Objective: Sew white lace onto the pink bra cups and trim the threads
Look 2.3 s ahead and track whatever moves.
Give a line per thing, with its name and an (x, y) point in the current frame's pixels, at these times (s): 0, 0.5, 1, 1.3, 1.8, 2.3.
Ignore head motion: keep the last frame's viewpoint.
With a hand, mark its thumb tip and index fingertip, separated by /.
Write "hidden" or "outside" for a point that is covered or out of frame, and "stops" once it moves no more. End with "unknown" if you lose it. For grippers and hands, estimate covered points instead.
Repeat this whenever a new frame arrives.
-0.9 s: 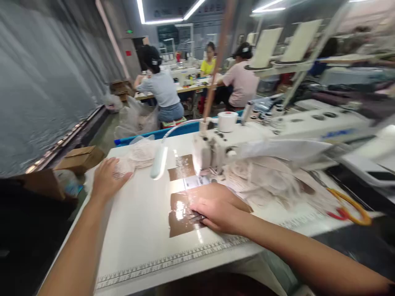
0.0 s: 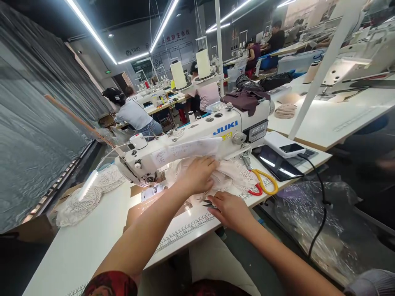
pair of pink cups with mesh and lace: (219, 175) (223, 176) (222, 177) (217, 173) (203, 165) (137, 266)
left hand: (211, 180)/(219, 164) (215, 165)/(215, 162) (203, 169)/(209, 162) (200, 163)/(201, 158) (173, 158)/(179, 152) (113, 229)/(118, 224)
right hand: (210, 208)/(208, 198) (214, 204)/(211, 194) (219, 204)/(213, 196) (217, 204)/(212, 193) stops

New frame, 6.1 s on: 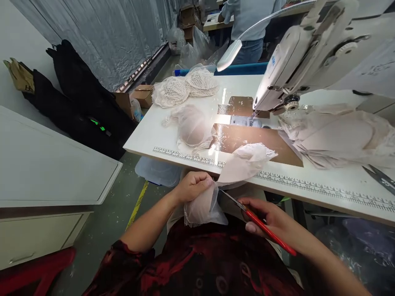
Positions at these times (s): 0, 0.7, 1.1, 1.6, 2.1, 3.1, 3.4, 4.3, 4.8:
red-handled scissors: (258, 222) (315, 231) (292, 228) (257, 219) (247, 212) (232, 205) (234, 204) (240, 207) (240, 200)
pair of pink cups with mesh and lace: (219, 183) (236, 173) (220, 177) (218, 178) (212, 179) (212, 178) (211, 179) (212, 213) (216, 199)
left hand: (216, 182)/(211, 190) (262, 147)/(264, 151) (234, 169)/(230, 175) (218, 184)/(215, 189) (211, 184)/(207, 189) (213, 188)/(213, 190) (211, 187)/(209, 191) (214, 206)/(215, 212) (219, 197)/(227, 199)
right hand: (245, 225)/(232, 205) (303, 239)/(271, 203) (278, 231)/(258, 204) (242, 221)/(230, 198) (234, 215)/(222, 199) (221, 206)/(219, 197) (225, 205)/(220, 195) (225, 205)/(218, 193) (224, 198)/(223, 185)

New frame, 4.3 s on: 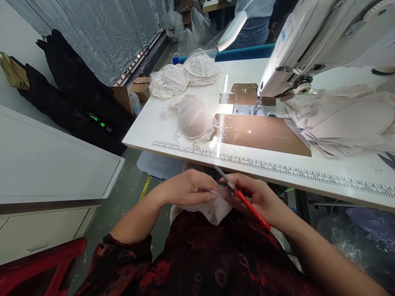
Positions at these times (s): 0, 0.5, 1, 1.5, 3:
red-handled scissors: (243, 199) (243, 192) (258, 218) (250, 214) (258, 208)
pair of pink cups with mesh and lace: (214, 206) (217, 192) (210, 200) (212, 204) (229, 206)
left hand: (215, 199)/(217, 204) (221, 190)/(229, 191) (214, 187)/(219, 186) (218, 193)/(224, 192) (235, 224)/(234, 228)
right hand: (227, 197)/(219, 185) (226, 190)/(225, 177) (244, 218)/(234, 197) (238, 216)/(227, 195) (246, 209)/(249, 209)

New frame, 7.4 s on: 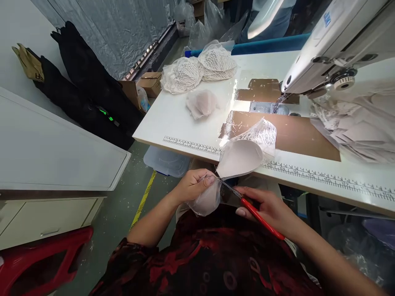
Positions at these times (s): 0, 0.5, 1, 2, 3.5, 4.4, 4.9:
red-handled scissors: (250, 207) (243, 205) (243, 204) (258, 214) (268, 225) (258, 219) (256, 217)
pair of pink cups with mesh and lace: (223, 173) (224, 172) (224, 172) (239, 157) (214, 201) (215, 206) (217, 205)
left hand: (217, 179)/(217, 185) (216, 181)/(215, 187) (218, 182)/(210, 190) (215, 178)/(221, 175) (226, 195)/(231, 198) (228, 199)/(233, 202) (230, 199)/(235, 203)
right hand: (236, 211)/(225, 192) (231, 208)/(223, 190) (231, 203)/(229, 199) (247, 218)/(234, 204) (255, 223)/(244, 209) (246, 220)/(237, 206) (244, 219)/(236, 204)

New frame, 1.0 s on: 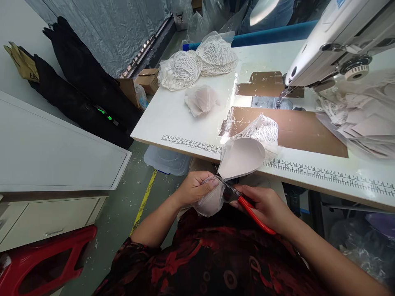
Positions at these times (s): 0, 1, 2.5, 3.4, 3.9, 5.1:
red-handled scissors: (245, 204) (261, 214) (272, 225) (261, 219) stops
pair of pink cups with mesh and lace: (225, 171) (241, 156) (213, 201) (214, 207) (216, 207) (219, 206)
left hand: (219, 182)/(211, 190) (216, 177)/(221, 175) (227, 195)/(233, 198) (230, 199)/(235, 202) (232, 199)/(237, 203) (234, 200)/(239, 203)
right hand: (233, 203)/(231, 199) (249, 218)/(235, 203) (257, 223)/(246, 209) (248, 220)/(239, 206) (246, 220)/(238, 203) (247, 220)/(244, 215)

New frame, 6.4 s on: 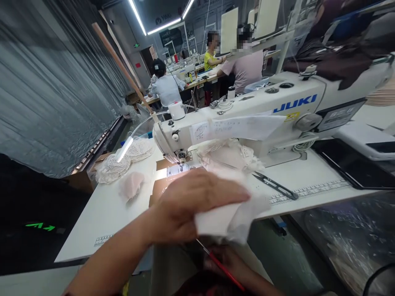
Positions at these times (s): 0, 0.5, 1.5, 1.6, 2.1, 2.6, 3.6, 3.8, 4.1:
red-handled scissors: (219, 264) (224, 251) (223, 258) (222, 257) (212, 256) (206, 269) (176, 294) (174, 293) (173, 293)
pair of pink cups with mesh and lace: (230, 210) (234, 165) (229, 158) stops
pair of pink cups with mesh: (131, 187) (131, 187) (131, 187) (131, 187) (134, 186) (138, 220) (148, 258) stops
left hand: (229, 220)/(261, 195) (232, 165)/(235, 160) (226, 185)/(218, 160) (214, 195)/(208, 170) (130, 203)/(127, 195) (124, 200)/(135, 194) (137, 283)/(150, 281) (138, 285)/(149, 286) (139, 283)/(146, 292)
right hand: (207, 274)/(210, 267) (215, 256)/(216, 254) (211, 263)/(211, 259) (210, 260)/(209, 258) (205, 266)/(201, 263) (200, 284)/(195, 270) outside/(160, 281) outside/(158, 277) outside/(161, 292)

